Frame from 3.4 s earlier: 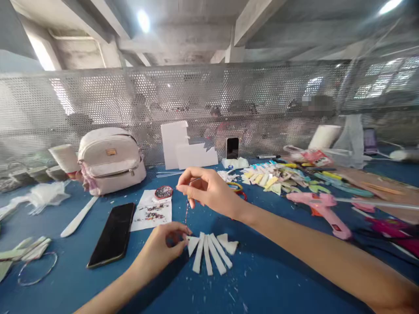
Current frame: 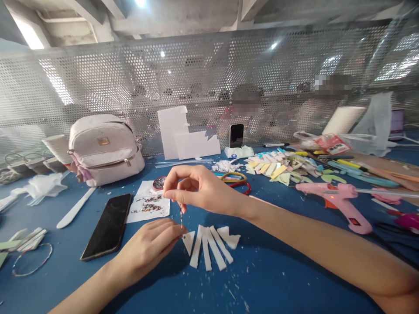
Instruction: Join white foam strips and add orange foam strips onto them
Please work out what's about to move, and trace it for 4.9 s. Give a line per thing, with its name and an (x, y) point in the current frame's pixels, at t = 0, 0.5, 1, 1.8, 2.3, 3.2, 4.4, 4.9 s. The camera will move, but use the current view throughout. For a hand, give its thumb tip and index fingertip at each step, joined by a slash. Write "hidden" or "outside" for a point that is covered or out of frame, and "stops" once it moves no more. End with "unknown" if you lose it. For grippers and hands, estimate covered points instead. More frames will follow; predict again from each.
left hand: (176, 236)/(185, 235) (177, 235)/(185, 237) (178, 236)/(185, 234) (184, 242)/(183, 247) (187, 248)/(184, 243) (187, 241)/(186, 216) (183, 238)/(186, 227) (185, 232)/(179, 224)
right hand: (162, 199)/(169, 197) (162, 204)/(169, 201) (161, 205)/(168, 203) (160, 207)/(167, 205) (160, 212)/(165, 209) (163, 207)/(169, 204) (173, 208)/(177, 208) (181, 227)/(183, 228)

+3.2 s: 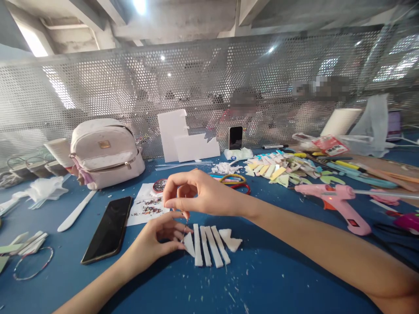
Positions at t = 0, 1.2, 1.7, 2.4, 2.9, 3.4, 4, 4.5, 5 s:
left hand: (186, 243)/(185, 218) (183, 241)/(185, 230) (184, 235)/(178, 226) (181, 224)/(179, 217) (181, 228)/(182, 231) (183, 230)/(181, 235) (185, 234)/(174, 240) (180, 244)/(172, 247) (176, 233)/(172, 238)
right hand: (162, 209)/(169, 207) (172, 210)/(176, 211) (180, 229)/(183, 230) (185, 228)/(186, 228) (182, 217)/(190, 216) (189, 201)/(197, 203) (197, 192)/(202, 194) (200, 197)/(204, 197) (199, 205)/(201, 205)

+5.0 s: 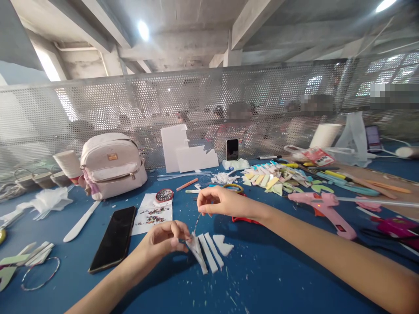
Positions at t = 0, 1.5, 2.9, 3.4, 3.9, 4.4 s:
beaded string with white foam strips: (206, 248) (205, 249) (210, 235) (205, 243) stops
left hand: (181, 237)/(177, 243) (177, 222)/(174, 231) (182, 242)/(179, 249) (177, 224)/(173, 232) (174, 221)/(169, 234) (183, 231)/(177, 231)
right hand: (200, 212)/(202, 212) (187, 221)/(192, 222) (194, 211)/(197, 212) (191, 220)/(195, 220) (188, 228)/(192, 228) (190, 231)/(193, 229)

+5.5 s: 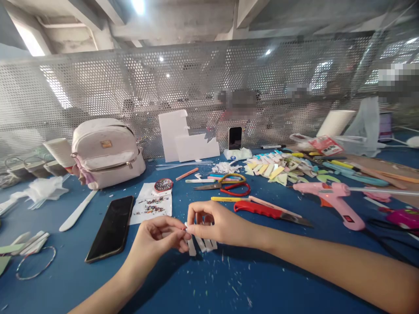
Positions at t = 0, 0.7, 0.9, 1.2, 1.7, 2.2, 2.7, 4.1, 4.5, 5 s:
right hand: (189, 230)/(194, 232) (187, 235)/(194, 235) (189, 236)/(194, 236) (187, 234)/(192, 234) (187, 234)/(189, 231) (192, 232)/(190, 234) (187, 226)/(188, 228) (188, 227)/(189, 228) (187, 219)/(189, 222) (184, 232)/(187, 232)

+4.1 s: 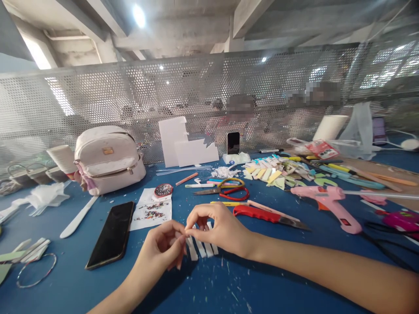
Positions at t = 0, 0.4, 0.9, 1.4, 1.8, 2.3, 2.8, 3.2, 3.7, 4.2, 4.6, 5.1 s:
left hand: (192, 232)/(187, 238) (187, 226)/(183, 236) (184, 235)/(187, 238) (184, 237)/(186, 242) (185, 228)/(184, 234) (186, 229)/(178, 227) (189, 234)/(185, 235) (188, 237)/(187, 241) (192, 241)/(181, 221) (193, 247)/(188, 216) (189, 227)/(181, 225) (188, 228)/(187, 238)
right hand: (187, 231)/(188, 232) (186, 224)/(188, 227) (183, 237)/(186, 236) (184, 242)/(186, 238) (186, 236)/(186, 234) (182, 234)/(186, 233) (187, 234)/(188, 235) (187, 233)/(187, 236) (183, 238)/(184, 241) (184, 246)/(184, 248) (186, 228)/(187, 230) (187, 227)/(188, 228)

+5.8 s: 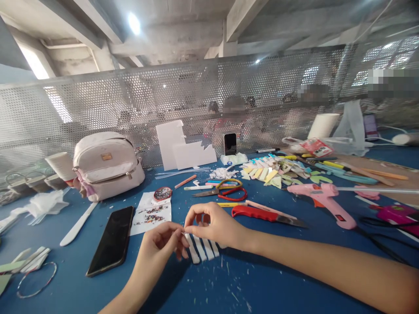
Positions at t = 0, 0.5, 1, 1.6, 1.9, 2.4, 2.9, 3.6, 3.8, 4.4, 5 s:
beaded string with white foam strips: (202, 247) (202, 248) (202, 248) (202, 247) (204, 246) (204, 258) (201, 255) (205, 250) (205, 248) (203, 254) (201, 257)
left hand: (184, 227)/(186, 236) (187, 236)/(191, 238) (185, 235)/(189, 241) (186, 231)/(183, 245) (188, 232)/(184, 243) (187, 231)/(184, 246) (187, 231)/(184, 243) (186, 234)/(183, 244) (184, 238)/(184, 244) (176, 246)/(186, 245) (176, 265)/(192, 256)
right hand: (185, 230)/(188, 232) (192, 235)/(192, 236) (192, 234)/(195, 234) (185, 234)/(187, 232) (187, 230)/(190, 231) (187, 236)/(199, 240) (187, 237)/(196, 239) (183, 231)/(194, 242) (184, 233)/(194, 242) (188, 249)/(188, 249) (186, 253)/(192, 260)

